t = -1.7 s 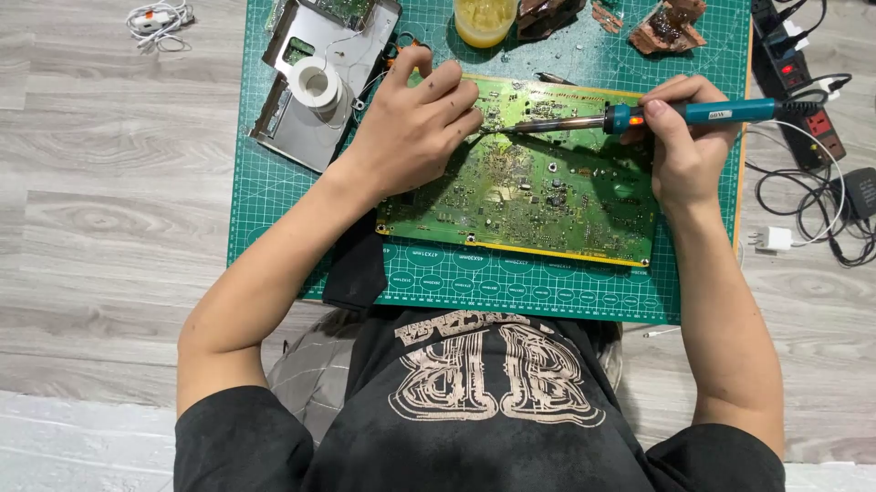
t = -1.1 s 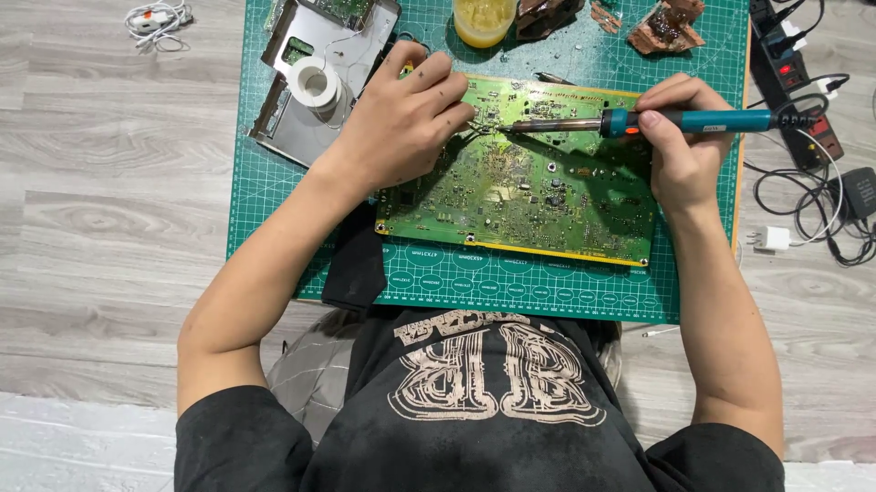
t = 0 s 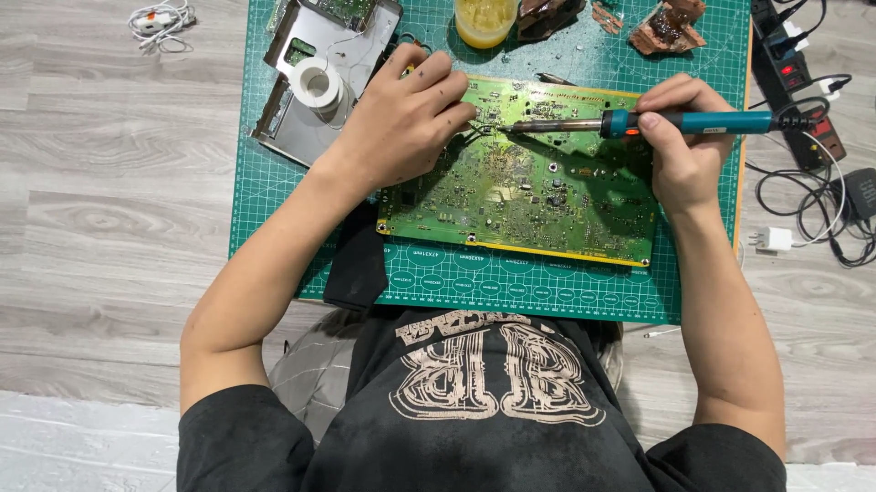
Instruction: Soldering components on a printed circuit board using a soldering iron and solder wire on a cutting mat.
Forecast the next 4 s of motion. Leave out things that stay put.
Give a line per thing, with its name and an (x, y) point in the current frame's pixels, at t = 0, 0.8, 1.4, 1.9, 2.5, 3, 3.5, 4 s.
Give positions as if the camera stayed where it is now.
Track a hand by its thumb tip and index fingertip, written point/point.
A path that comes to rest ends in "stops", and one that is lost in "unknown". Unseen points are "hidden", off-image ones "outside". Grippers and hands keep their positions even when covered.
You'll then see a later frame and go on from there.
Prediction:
right hand: (643, 119)/(650, 112) (656, 116)/(663, 109) (655, 116)/(661, 109) (656, 116)/(659, 111) (657, 119)/(661, 110) (658, 118)/(662, 109) (661, 118)/(665, 109) (665, 117)/(667, 106)

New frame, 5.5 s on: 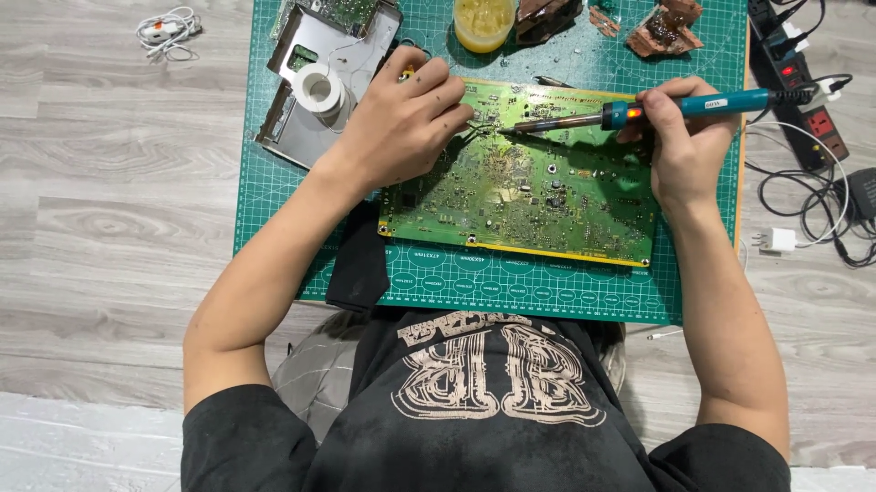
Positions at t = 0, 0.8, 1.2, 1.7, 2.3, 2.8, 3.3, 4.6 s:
thin metal tweezers: (472, 124) (458, 110) (441, 43) (454, 29) (471, 12) (464, 30) hidden outside
left hand: (459, 110)/(458, 108) (459, 75)/(449, 81) (432, 41)/(437, 22) outside (456, 1)/(459, 0) (451, 19)/(448, 20) outside outside
right hand: (649, 95)/(652, 100) (649, 96)/(652, 101) (660, 92)/(660, 95) (661, 93)/(663, 97) (660, 91)/(663, 94) stops

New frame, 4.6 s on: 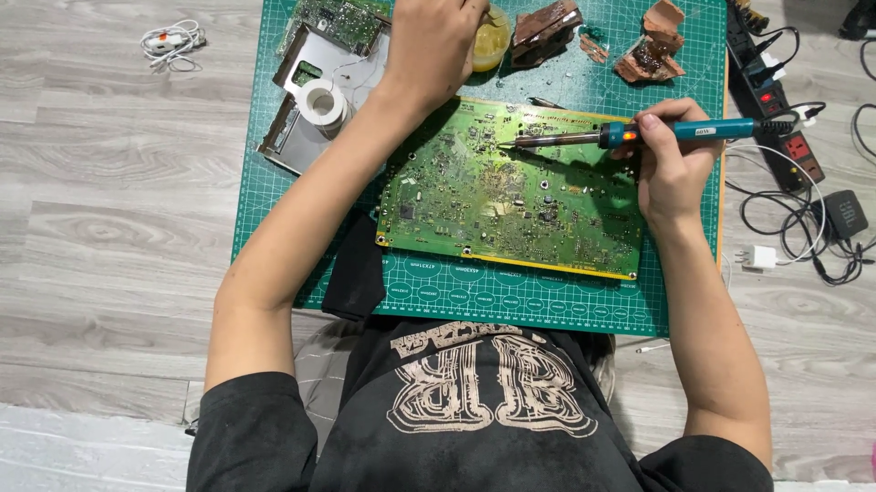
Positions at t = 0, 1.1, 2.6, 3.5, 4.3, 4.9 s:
thin metal tweezers: (487, 18) hidden (470, 136) (472, 140) stops
left hand: (467, 23)/(476, 1) (479, 23)/(485, 16) (458, 120)/(457, 123) stops

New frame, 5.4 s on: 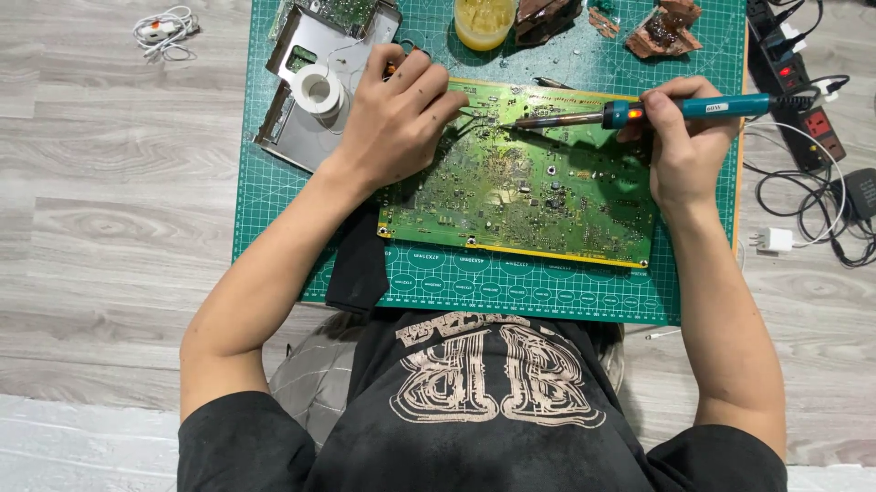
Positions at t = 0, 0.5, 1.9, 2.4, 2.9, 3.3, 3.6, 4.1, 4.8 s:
teal soldering iron: (639, 113) (639, 113) (639, 114) (638, 113) (641, 113) (652, 110) stops
thin metal tweezers: (464, 112) (465, 111) (462, 107) (461, 107) (459, 98) (445, 83) (457, 129) (465, 138) (474, 136)
left hand: (459, 94)/(454, 94) (457, 97)/(455, 92) (455, 95)/(455, 87) (454, 99)/(454, 86) (450, 96)/(448, 90) (441, 80)/(441, 72) (450, 124)/(450, 117) (456, 127)/(447, 125) (458, 127)/(449, 127)
right hand: (650, 97)/(656, 97) (649, 99)/(652, 100) (649, 97)/(653, 101) (650, 96)/(653, 103) (650, 96)/(657, 99) (669, 92)/(669, 95) (682, 88)/(678, 91) (680, 89)/(676, 91) (674, 90)/(667, 94)

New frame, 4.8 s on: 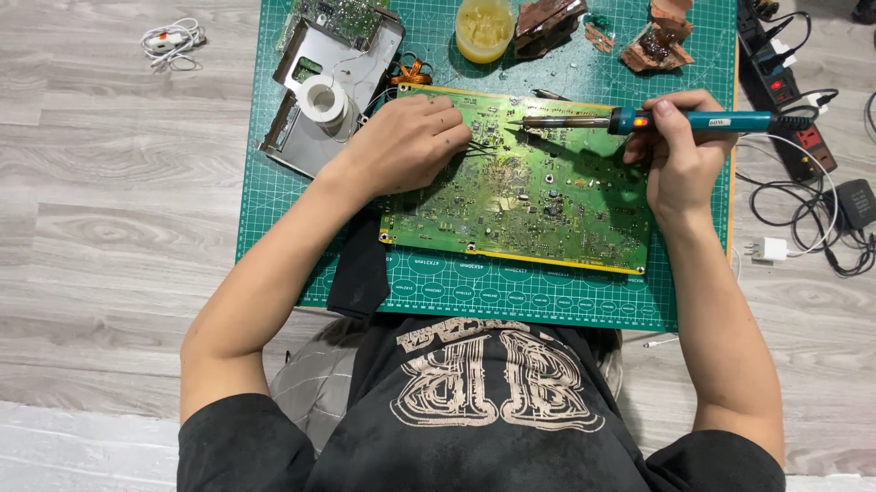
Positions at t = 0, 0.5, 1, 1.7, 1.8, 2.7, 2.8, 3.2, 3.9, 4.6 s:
teal soldering iron: (645, 120) (644, 122) (644, 121) (667, 71) (667, 71) (678, 66) (673, 72) (677, 61) (672, 67) (663, 65)
left hand: (458, 138)/(450, 137) (459, 148)/(460, 142) (462, 147)/(460, 142) (463, 147)/(464, 142) (463, 147)/(464, 142) (472, 130)/(476, 133) stops
right hand: (664, 104)/(658, 108) (661, 105)/(657, 110) (660, 105)/(656, 108) (686, 82)/(683, 56) (683, 84)/(680, 56) (695, 78)/(686, 52) (683, 79)/(676, 54) (688, 74)/(685, 45) (675, 79)/(673, 54) (669, 76)/(667, 51)

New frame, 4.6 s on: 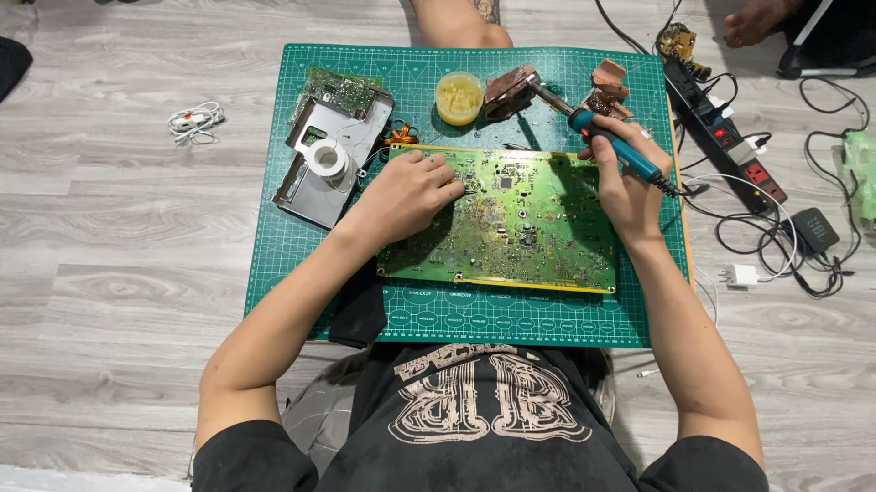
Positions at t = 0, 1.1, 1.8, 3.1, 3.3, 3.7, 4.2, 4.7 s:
teal soldering iron: (591, 127) (610, 122) (595, 130) (596, 130) (593, 130) (592, 132) (592, 130) (604, 128)
right hand: (597, 134)/(592, 117) (629, 123)/(616, 106) (604, 136)/(605, 115) (605, 138)/(610, 124) (599, 139)/(605, 123) (600, 138)/(599, 125) (602, 136)/(601, 121) (621, 134)/(620, 121)

